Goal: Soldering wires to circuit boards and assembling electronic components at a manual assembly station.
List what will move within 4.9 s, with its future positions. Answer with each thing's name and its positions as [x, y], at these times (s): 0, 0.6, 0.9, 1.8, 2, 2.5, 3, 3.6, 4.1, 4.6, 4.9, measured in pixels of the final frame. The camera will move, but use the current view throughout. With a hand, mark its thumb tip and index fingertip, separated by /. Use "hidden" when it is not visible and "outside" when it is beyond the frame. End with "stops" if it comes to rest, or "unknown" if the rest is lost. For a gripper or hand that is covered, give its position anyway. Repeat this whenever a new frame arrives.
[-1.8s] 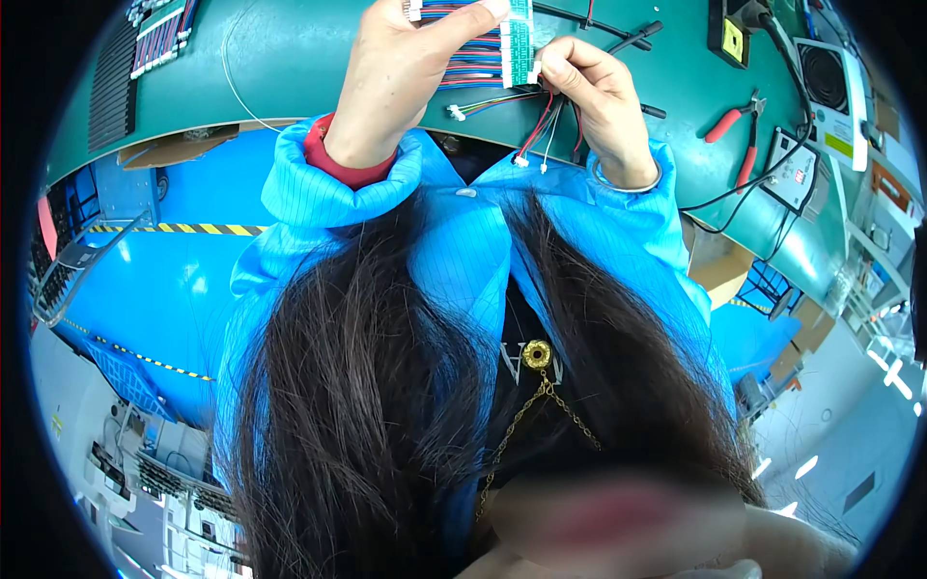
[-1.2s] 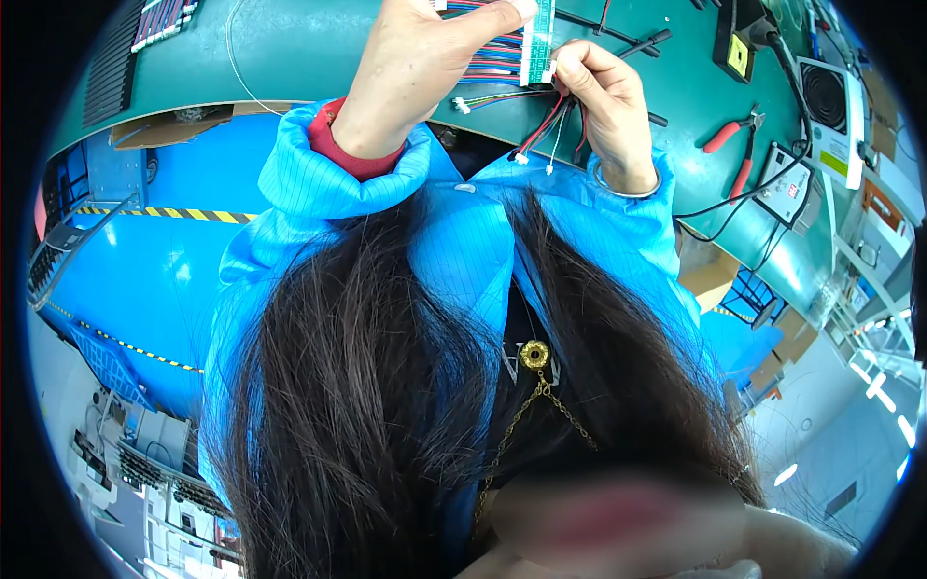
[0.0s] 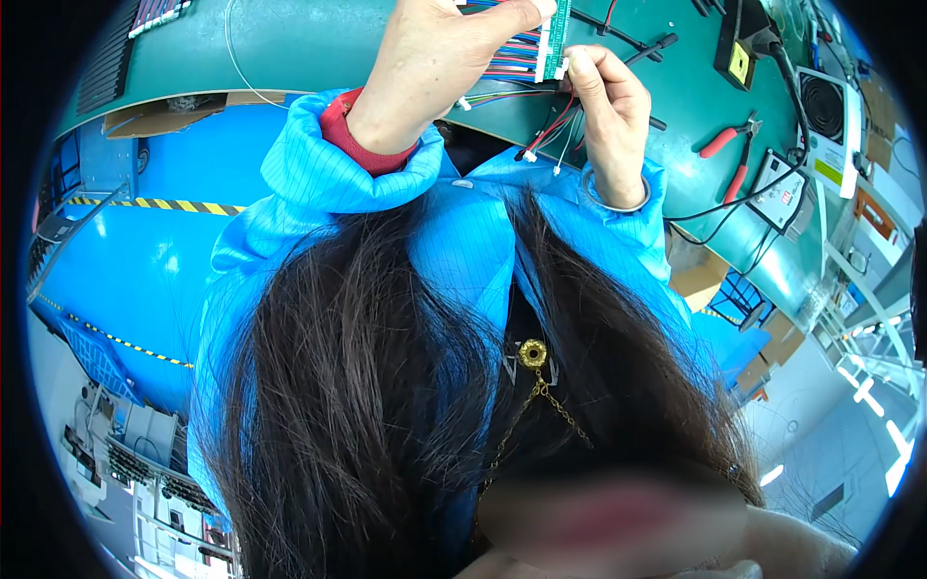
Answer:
green circuit board with colored wires: [530, 35] [532, 34] [532, 34] [536, 43] [537, 40] [538, 41] [540, 34] [519, 29] [509, 25] [490, 24] [476, 23]
right hand: [574, 57]/[557, 61] [582, 56]/[565, 64] [582, 60]/[561, 61] [581, 70]/[565, 80] [582, 71]/[568, 75] [579, 69]/[567, 68] [577, 60]/[567, 60] [584, 65]/[578, 48] [579, 79]/[577, 57] [587, 99]/[581, 73] [541, 147]/[535, 117]

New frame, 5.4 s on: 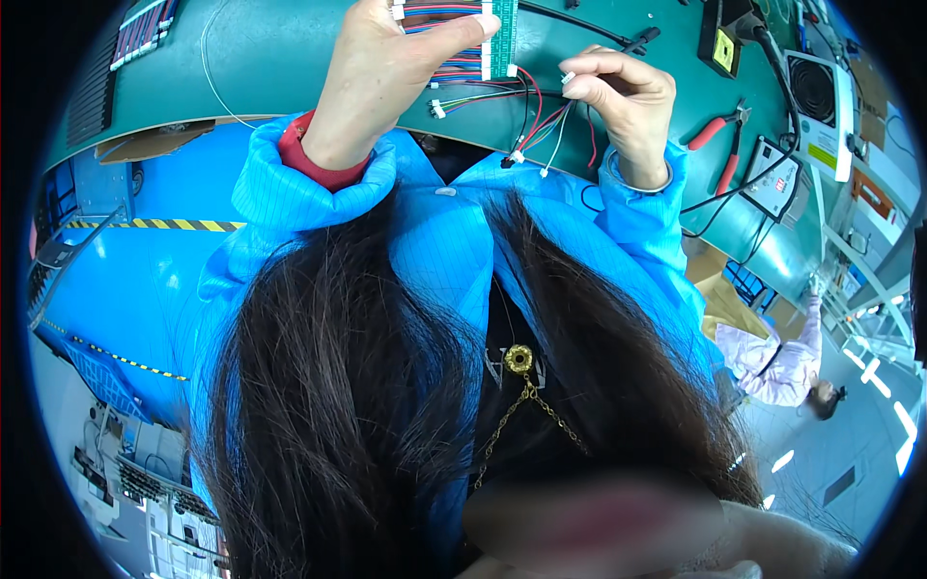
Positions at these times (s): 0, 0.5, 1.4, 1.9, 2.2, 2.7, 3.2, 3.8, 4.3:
green circuit board with colored wires: [475, 35] [488, 40] [503, 46] [511, 47] [509, 44] [438, 2] [414, 4] outside [416, 2]
black cable harness with white connectors: [577, 96] [567, 94] [562, 94] [563, 96] [567, 91] [565, 62] stops
left hand: [492, 20]/outside [508, 26]/[506, 2] [523, 40]/[526, 20] [533, 43]/[530, 17] [530, 39]/[525, 11] [455, 13]/outside [430, 12]/outside stops
right hand: [560, 83]/[557, 65] [549, 72]/[538, 65] [545, 76]/[538, 75] [550, 79]/[543, 74] [542, 74]/[536, 73] outside outside outside outside

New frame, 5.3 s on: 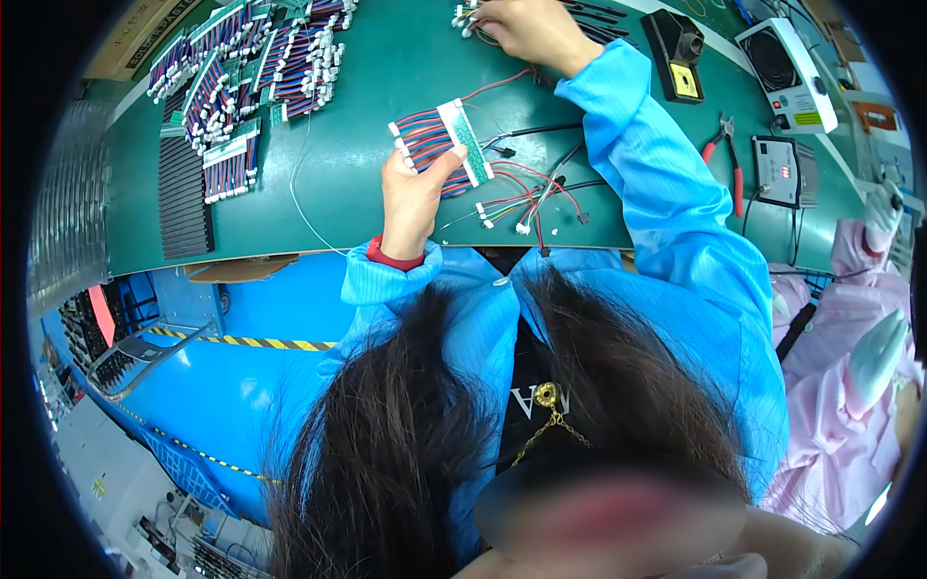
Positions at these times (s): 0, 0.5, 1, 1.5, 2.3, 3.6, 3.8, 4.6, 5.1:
green circuit board with colored wires: [443, 148] [447, 149] [440, 174] [456, 156] [477, 166] [483, 170] [486, 166] [451, 155] [450, 154]
black cable harness with white connectors: [552, 177] [552, 177] [556, 180] [545, 188] hidden hidden hidden [556, 152] [556, 152]
black cable harness with white connectors: [514, 20] [570, 21] [632, 43] [612, 176] [553, 186] [555, 187] [557, 183] [567, 162] [567, 162]
left hand: [464, 150]/[457, 132] [465, 149]/[461, 132] [452, 181]/[450, 159] [472, 159]/[464, 138] [485, 153]/[481, 138] [494, 161]/[485, 141] [499, 157]/[491, 139] [463, 158]/[460, 144] [465, 158]/[462, 144]
right hand: [492, 23]/[495, 12] outside [690, 2]/[678, 4] [571, 157]/[563, 150] [523, 163]/[512, 167] [524, 169]/[516, 170] [521, 167]/[514, 168] [531, 12]/[536, 8] [530, 15]/[540, 8]

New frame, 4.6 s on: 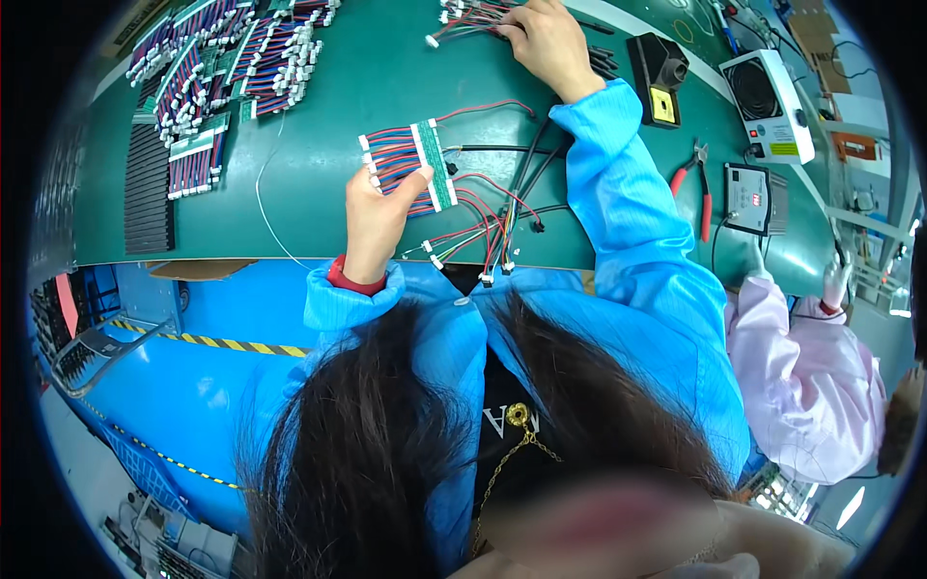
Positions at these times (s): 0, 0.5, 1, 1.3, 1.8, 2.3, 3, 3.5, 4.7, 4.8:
green circuit board with colored wires: [414, 168] [413, 167] [413, 167] [414, 166] [413, 168] [414, 169] [413, 166] [412, 167] [406, 194] [408, 195]
black cable harness with white connectors: [510, 29] [507, 27] [549, 62] [563, 66] [568, 68] [635, 57] [603, 139] [591, 127] [594, 201] [527, 202]
left hand: [427, 172]/[425, 157] [428, 172]/[426, 157] [428, 172]/[426, 159] [426, 173]/[425, 159] [425, 170]/[422, 157] [426, 174]/[424, 160] [426, 170]/[422, 156] [424, 172]/[422, 157] [416, 197]/[413, 177] [422, 196]/[418, 175]
right hand: [510, 24]/[516, 21] [508, 27]/[519, 20] [560, 68]/[559, 59] [600, 86]/[597, 79] [603, 76]/[603, 69] [620, 70]/[623, 59] [615, 141]/[611, 134] [586, 99]/[589, 90] [571, 163]/[566, 160] [506, 187]/[509, 176]

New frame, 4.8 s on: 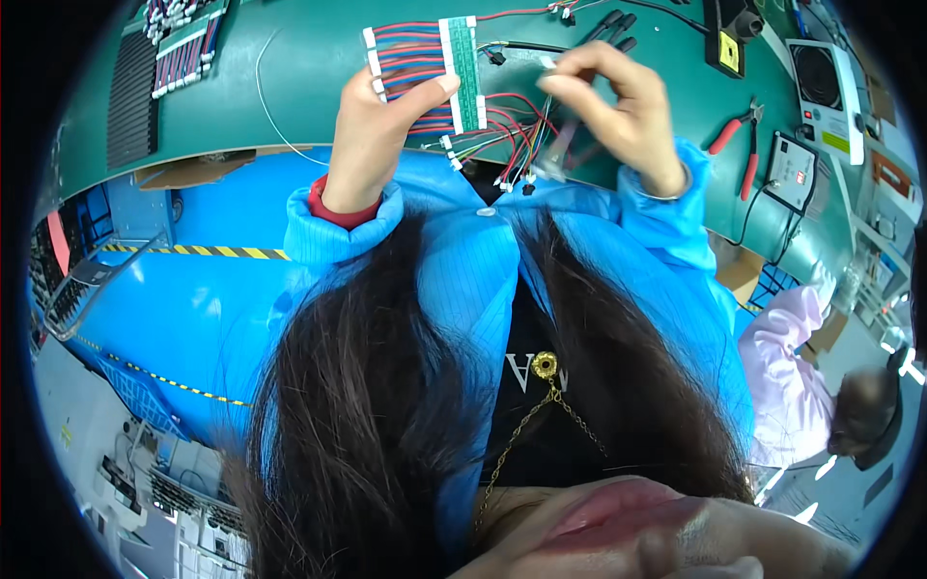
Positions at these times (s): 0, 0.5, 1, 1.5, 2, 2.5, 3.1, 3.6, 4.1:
green circuit board with colored wires: [435, 78] [454, 79] [449, 83] [450, 81] [479, 80] [497, 74] [500, 73] [505, 70] [489, 72]
black cable harness with white connectors: [582, 107] [553, 115] [544, 118] [550, 119] [558, 110] stops
left hand: [453, 81]/[450, 58] [462, 79]/[462, 56] [467, 71]/[465, 52] [465, 66]/[465, 48] [490, 74]/[488, 51] [511, 76]/[512, 51] [515, 75]/[519, 53] [518, 77]/[520, 55] [505, 86]/[500, 61]
right hand: [560, 85]/[563, 74] [515, 97]/[508, 81] [523, 126]/[517, 95] [525, 120]/[534, 93] [538, 96]/[534, 89] [538, 101]/[534, 92] [544, 98]/[539, 87] [541, 101]/[537, 90] [530, 103]/[537, 84]

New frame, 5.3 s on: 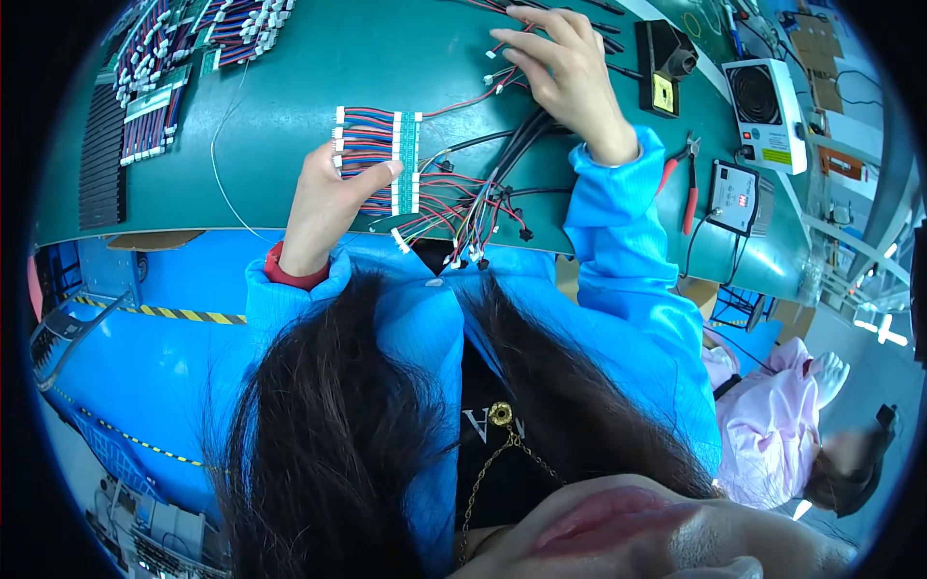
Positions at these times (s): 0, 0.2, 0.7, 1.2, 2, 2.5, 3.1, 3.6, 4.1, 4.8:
green circuit board with colored wires: [385, 161] [383, 156] [403, 133] [418, 140] [453, 141] [456, 141] [455, 144] [467, 152] [463, 143] [475, 154]
black cable harness with white connectors: [550, 61] [544, 65] [518, 149] [520, 158] [513, 159] [512, 159] [513, 163] [518, 165] [526, 165] [520, 174]
left hand: [394, 164]/[393, 148] [395, 163]/[392, 142] [414, 141]/[412, 123] [432, 150]/[428, 127] [461, 154]/[459, 127] [465, 154]/[460, 126] [463, 160]/[464, 126] [475, 169]/[472, 137] [475, 164]/[469, 133] [475, 179]/[466, 132]
right hand: [517, 48]/[512, 31] [511, 53]/[507, 41] [539, 165]/[533, 159] [493, 147]/[485, 142] [489, 151]/[485, 144] [488, 151]/[484, 144] [488, 153]/[486, 145] [492, 166]/[489, 156] [497, 158]/[500, 150] [492, 168]/[496, 161]

